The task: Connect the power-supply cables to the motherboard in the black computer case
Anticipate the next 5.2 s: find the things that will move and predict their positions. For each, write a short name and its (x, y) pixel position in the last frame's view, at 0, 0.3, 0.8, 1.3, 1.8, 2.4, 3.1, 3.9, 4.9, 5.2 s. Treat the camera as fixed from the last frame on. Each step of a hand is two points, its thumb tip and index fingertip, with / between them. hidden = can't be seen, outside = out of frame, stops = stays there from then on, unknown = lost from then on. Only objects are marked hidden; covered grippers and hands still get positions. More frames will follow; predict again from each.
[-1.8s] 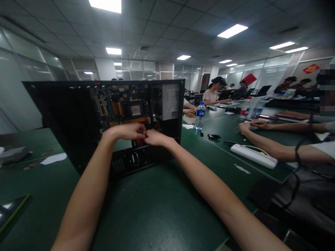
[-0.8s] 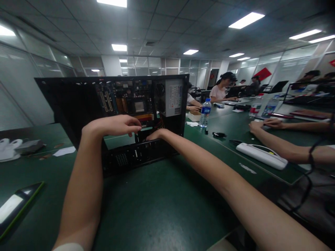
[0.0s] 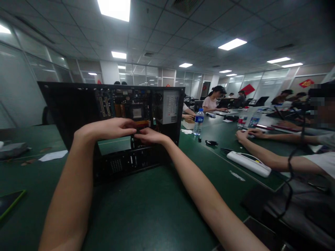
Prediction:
multicolored power-supply cable bundle with black connector: (143, 135) (146, 136) (149, 142) (152, 137) (150, 137) (147, 138) (148, 138) (147, 141) (151, 134) (152, 134)
left hand: (137, 132)/(138, 128) (135, 133)/(138, 125) (142, 140)/(147, 134) (138, 157)/(144, 146) (136, 136)/(142, 135) (140, 133)/(147, 125) (141, 135)/(149, 118) (138, 144)/(152, 124) (142, 134)/(144, 131) (144, 131)/(146, 116)
right hand: (132, 136)/(138, 140) (139, 123)/(142, 130) (142, 131)/(145, 138) (152, 114)/(158, 123) (154, 117)/(152, 123) (149, 131)/(144, 125) (146, 129)/(142, 123) (145, 132)/(144, 123) (153, 119)/(147, 112) (148, 123)/(142, 116)

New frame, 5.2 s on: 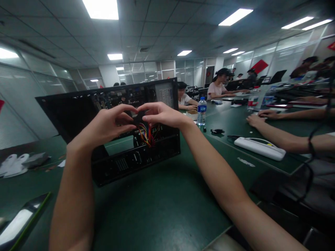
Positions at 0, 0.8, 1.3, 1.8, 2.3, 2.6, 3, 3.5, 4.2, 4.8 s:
multicolored power-supply cable bundle with black connector: (147, 131) (151, 130) (151, 133) (151, 134) (151, 134) (151, 134) (152, 134) (152, 134) (153, 134) (150, 133)
left hand: (138, 129)/(139, 114) (142, 126)/(142, 111) (141, 127)/(140, 113) (141, 128)/(139, 114) (141, 130)/(140, 115) (143, 131)/(139, 116) (143, 131)/(144, 113) (144, 132)/(146, 114) (145, 132)/(147, 115) (143, 130)/(145, 114)
right hand: (141, 121)/(135, 115) (145, 120)/(134, 115) (143, 125)/(134, 117) (143, 126)/(133, 118) (144, 128)/(134, 120) (144, 129)/(133, 122) (144, 127)/(133, 111) (146, 127)/(132, 117) (145, 129)/(132, 116) (141, 127)/(133, 114)

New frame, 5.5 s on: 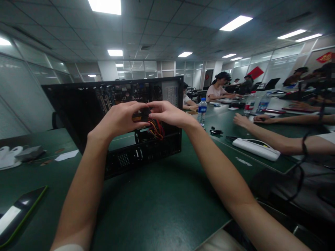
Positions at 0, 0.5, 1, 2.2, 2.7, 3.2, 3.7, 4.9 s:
multicolored power-supply cable bundle with black connector: (155, 127) (154, 125) (153, 124) (143, 131) (143, 131) (143, 133) (141, 133) (140, 135)
left hand: (148, 124)/(149, 108) (146, 117)/(142, 110) (151, 118)/(145, 126) (139, 134)/(137, 138) (138, 135)/(138, 138) (142, 132)/(137, 136) stops
right hand: (148, 117)/(141, 110) (145, 114)/(142, 103) (141, 108)/(143, 96) (144, 128)/(145, 122) (143, 128)/(144, 123) (144, 127)/(143, 127) stops

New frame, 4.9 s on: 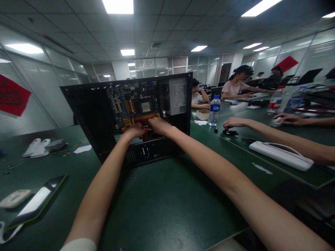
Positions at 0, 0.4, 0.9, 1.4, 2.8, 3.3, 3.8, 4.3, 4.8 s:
left hand: (148, 130)/(144, 136) (147, 129)/(145, 135) (146, 127)/(143, 132) (146, 127)/(143, 130) (146, 127)/(143, 129) (146, 127)/(143, 128) (144, 123)/(142, 125) (150, 128)/(148, 126) (149, 129)/(149, 127)

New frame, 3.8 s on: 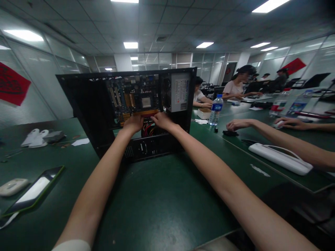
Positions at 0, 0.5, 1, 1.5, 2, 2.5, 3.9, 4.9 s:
multicolored power-supply cable bundle with black connector: (149, 128) (152, 127) (150, 129) (151, 129) (153, 126) (153, 127) (147, 117) (152, 128)
left hand: (143, 119)/(141, 121) (150, 124)/(147, 122) (148, 125)/(148, 123) (150, 122)/(150, 123) (148, 127)/(150, 127) (150, 129)/(150, 129) (139, 94)/(135, 107) (156, 106)/(147, 118)

